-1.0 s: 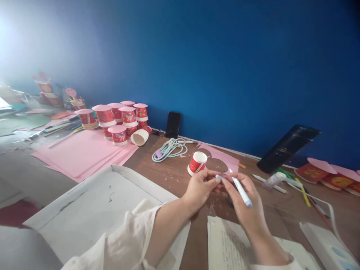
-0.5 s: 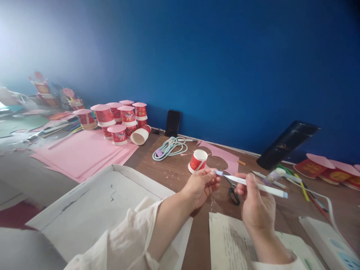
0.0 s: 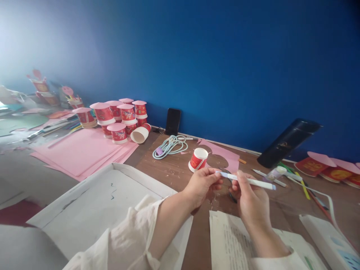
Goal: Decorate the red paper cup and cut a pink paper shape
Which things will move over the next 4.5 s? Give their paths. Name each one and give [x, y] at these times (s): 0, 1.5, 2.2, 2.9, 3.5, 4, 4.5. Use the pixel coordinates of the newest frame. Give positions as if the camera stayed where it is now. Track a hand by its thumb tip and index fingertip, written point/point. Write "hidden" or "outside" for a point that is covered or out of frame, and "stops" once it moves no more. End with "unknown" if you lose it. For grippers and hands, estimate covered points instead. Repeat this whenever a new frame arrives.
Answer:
red paper cup: [198, 160] [199, 158] [200, 153] [206, 155] [215, 177] [218, 186] [220, 179]
white marker pen: [246, 181] [263, 206] stops
left hand: [225, 172]/[221, 174] [208, 167]/[190, 147] [202, 152]/[199, 149] [208, 157]/[205, 149] [202, 182]/[217, 167] [213, 192]/[225, 176] [218, 187]/[221, 162]

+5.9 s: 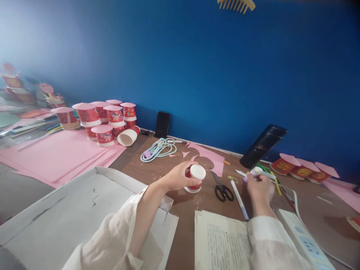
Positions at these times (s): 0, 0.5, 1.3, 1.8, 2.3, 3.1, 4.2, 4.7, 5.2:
purple glue stick: [254, 173] [228, 167] [201, 176] [205, 196] [224, 172] hidden [218, 171] [217, 172] [212, 168]
left hand: [203, 184]/[199, 166] [203, 173]/[200, 156] [202, 165]/[200, 163] [208, 177]/[206, 178] [201, 160]/[196, 168] [206, 187]/[197, 169] [206, 188]/[201, 177] [204, 189]/[203, 174] [206, 189]/[196, 158]
right hand: [248, 172]/[251, 175] [225, 171]/[226, 162] [204, 187]/[219, 164] [206, 188]/[217, 173] [230, 168]/[223, 166] unknown

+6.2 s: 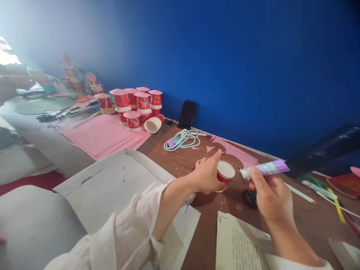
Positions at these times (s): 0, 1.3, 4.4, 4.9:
left hand: [231, 189]/[220, 149] [238, 199]/[218, 147] [232, 191]/[228, 153] [231, 192]/[229, 153]
right hand: [249, 167]/[248, 179] [247, 167]/[246, 175] [245, 167]/[244, 169] [248, 169]/[245, 172]

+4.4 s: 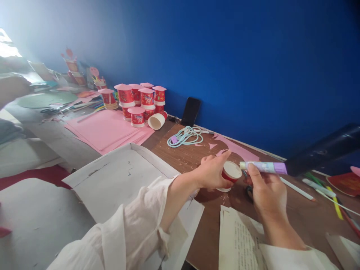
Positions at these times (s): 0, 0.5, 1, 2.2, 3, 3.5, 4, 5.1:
left hand: [235, 186]/[232, 150] [234, 187]/[233, 150] [235, 190]/[230, 146] [229, 185]/[229, 148] [229, 186]/[230, 149] [231, 187]/[227, 146] [228, 184]/[229, 147] [228, 188]/[227, 146]

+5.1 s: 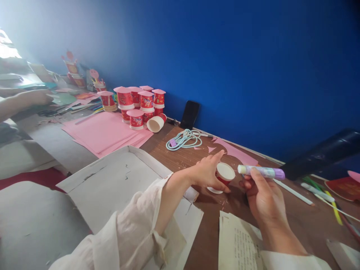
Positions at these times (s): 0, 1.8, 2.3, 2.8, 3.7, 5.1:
purple glue stick: [261, 172] [257, 172] [256, 172] [258, 171] [258, 173] [251, 177]
right hand: [251, 167]/[249, 168] [245, 171]/[241, 170] [242, 170]/[240, 179] [246, 168]/[241, 171] [243, 169]/[243, 168] [237, 175]/[238, 164]

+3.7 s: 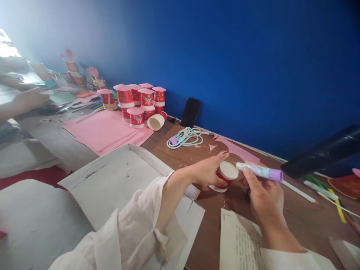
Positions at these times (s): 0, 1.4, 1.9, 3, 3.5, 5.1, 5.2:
purple glue stick: [260, 171] [252, 175] [271, 172] [272, 170] [263, 170] [259, 166] [258, 166]
left hand: [229, 188]/[229, 152] [229, 187]/[231, 153] [228, 188]/[230, 152] [229, 195]/[223, 147] [231, 194]/[221, 158] [227, 189]/[225, 170] [227, 189]/[225, 170]
right hand: [245, 167]/[245, 165] [239, 173]/[240, 161] [253, 169]/[252, 162] [260, 167]/[254, 171] [251, 165]/[247, 169] [245, 162]/[244, 173] unknown

